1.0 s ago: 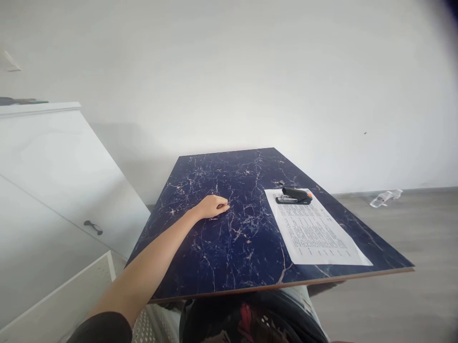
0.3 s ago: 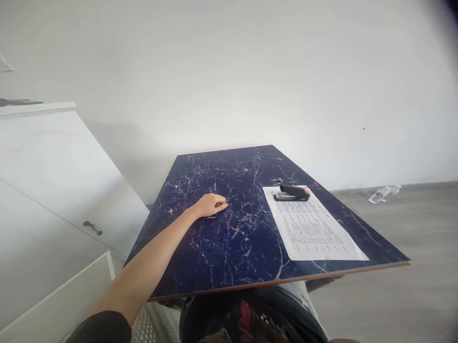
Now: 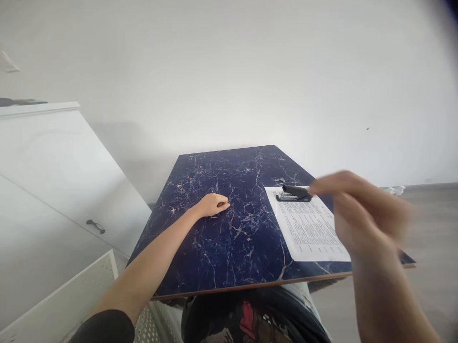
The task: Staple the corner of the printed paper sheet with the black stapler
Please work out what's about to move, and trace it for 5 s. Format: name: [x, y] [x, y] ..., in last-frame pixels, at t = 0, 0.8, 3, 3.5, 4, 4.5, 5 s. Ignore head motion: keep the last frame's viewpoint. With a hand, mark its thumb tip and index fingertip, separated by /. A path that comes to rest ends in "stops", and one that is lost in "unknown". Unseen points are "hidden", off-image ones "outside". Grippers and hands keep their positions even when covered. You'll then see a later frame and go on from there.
black stapler: [294, 194] [290, 192] [207, 199] stops
printed paper sheet: [312, 225] [308, 223] [209, 232] stops
left hand: [229, 205]/[220, 208] [229, 205]/[220, 208] [287, 314]/[281, 312] [289, 314]/[286, 302] [290, 318]/[282, 314] stops

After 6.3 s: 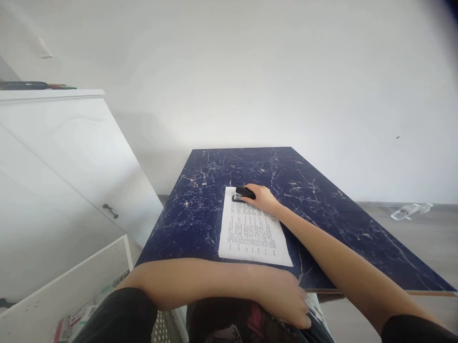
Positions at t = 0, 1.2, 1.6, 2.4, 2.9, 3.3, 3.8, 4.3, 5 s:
black stapler: [245, 194] [279, 183] [281, 183] [280, 185] [273, 187] [270, 187] [271, 190] [270, 192] [276, 191]
left hand: [297, 318]/[288, 320] [249, 193]/[250, 190] [250, 199]/[250, 191] [248, 199]/[251, 191] [252, 202]/[257, 194] [253, 206]/[266, 197] stops
right hand: [242, 197]/[242, 192] [280, 186]/[275, 177] [282, 186]/[276, 177] [281, 188]/[274, 181] [273, 191]/[265, 184] [270, 174]/[266, 182] [263, 179]/[265, 188] [264, 179]/[266, 188] [263, 182]/[266, 188]

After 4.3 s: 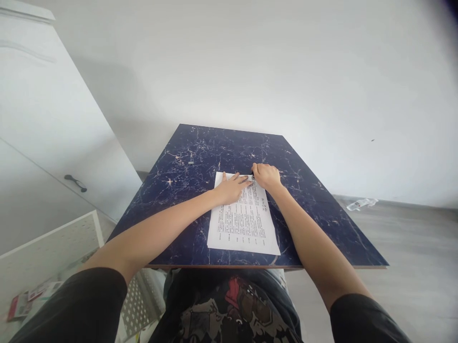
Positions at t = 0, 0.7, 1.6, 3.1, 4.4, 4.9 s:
black stapler: [258, 177] [264, 177] [260, 173] [271, 166] [244, 178] [243, 178]
left hand: [239, 190]/[253, 183] [239, 190]/[253, 183] [239, 190]/[252, 184] [237, 181]/[241, 181] [213, 175]/[220, 172] [211, 162]/[221, 164]
right hand: [254, 164]/[254, 174] [253, 167]/[255, 174] [262, 161]/[262, 172] [270, 169]/[269, 162] [255, 173]/[248, 172] [253, 171]/[247, 172]

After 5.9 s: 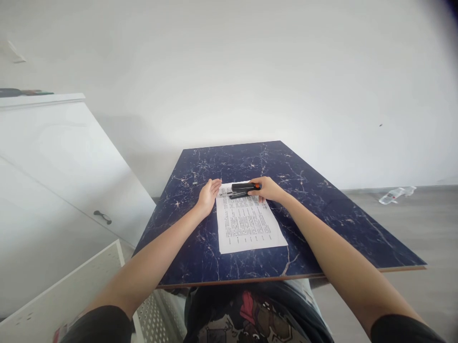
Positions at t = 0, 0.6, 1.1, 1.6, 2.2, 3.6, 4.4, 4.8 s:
black stapler: [245, 190] [238, 182] [239, 181] [254, 170] [243, 186] stops
small strip of staples: hidden hidden [218, 190] hidden hidden [227, 196] [255, 176] [267, 176]
left hand: [210, 179]/[219, 179] [208, 179]/[222, 180] [211, 180]/[223, 180] [211, 182]/[213, 181] [208, 176]/[207, 186] [239, 197]/[231, 196] [213, 178]/[214, 190] [209, 178]/[212, 190]
right hand: [249, 194]/[247, 189] [252, 184]/[241, 179] [251, 183]/[242, 179] [257, 176]/[259, 170] [248, 190]/[248, 185] [235, 205]/[229, 194] [257, 180]/[256, 173] [268, 179]/[268, 173]

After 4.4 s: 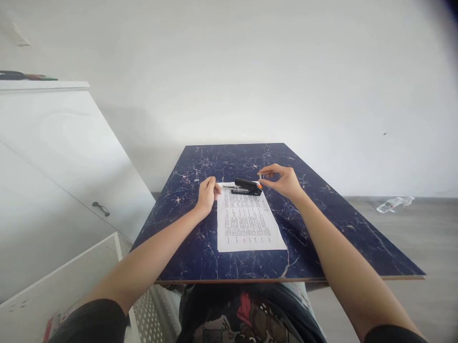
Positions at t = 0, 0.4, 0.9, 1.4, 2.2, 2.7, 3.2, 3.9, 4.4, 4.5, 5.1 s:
small strip of staples: hidden hidden hidden hidden hidden [204, 177] [211, 174] [217, 197] [218, 197] [218, 196] [217, 180]
small strip of staples: [259, 176] [270, 178] [282, 182] [282, 181] hidden hidden hidden hidden hidden hidden hidden
left hand: [216, 176]/[216, 188] [212, 176]/[214, 188] [213, 177]/[215, 188] [213, 177]/[214, 188] [196, 184]/[199, 178] [204, 180]/[206, 175] [211, 176]/[211, 171] [217, 180]/[216, 178] [219, 201]/[221, 198] [220, 199]/[221, 197] [217, 178]/[219, 181]
right hand: [261, 180]/[260, 174] [271, 180]/[271, 175] [284, 185]/[286, 184] [285, 179]/[284, 178] [285, 176]/[286, 174] [285, 176]/[283, 176] [286, 177]/[283, 176] [284, 178]/[280, 177] stops

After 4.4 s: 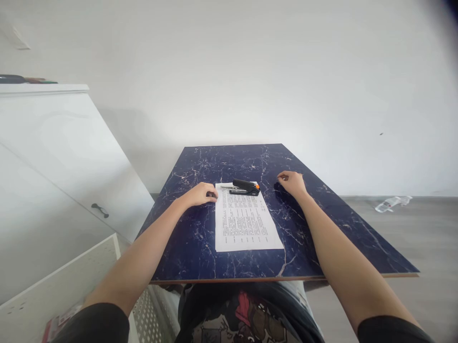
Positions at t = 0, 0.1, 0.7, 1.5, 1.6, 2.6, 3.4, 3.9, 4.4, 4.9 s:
small strip of staples: [216, 197] [216, 196] [216, 180] [218, 179] [218, 179] [219, 180] [224, 185] stops
left hand: [217, 202]/[219, 198] [218, 199]/[219, 197] [215, 179]/[217, 182] [219, 181]/[219, 180] [220, 182]/[218, 179] [220, 181]/[219, 178] [225, 189]/[225, 186] stops

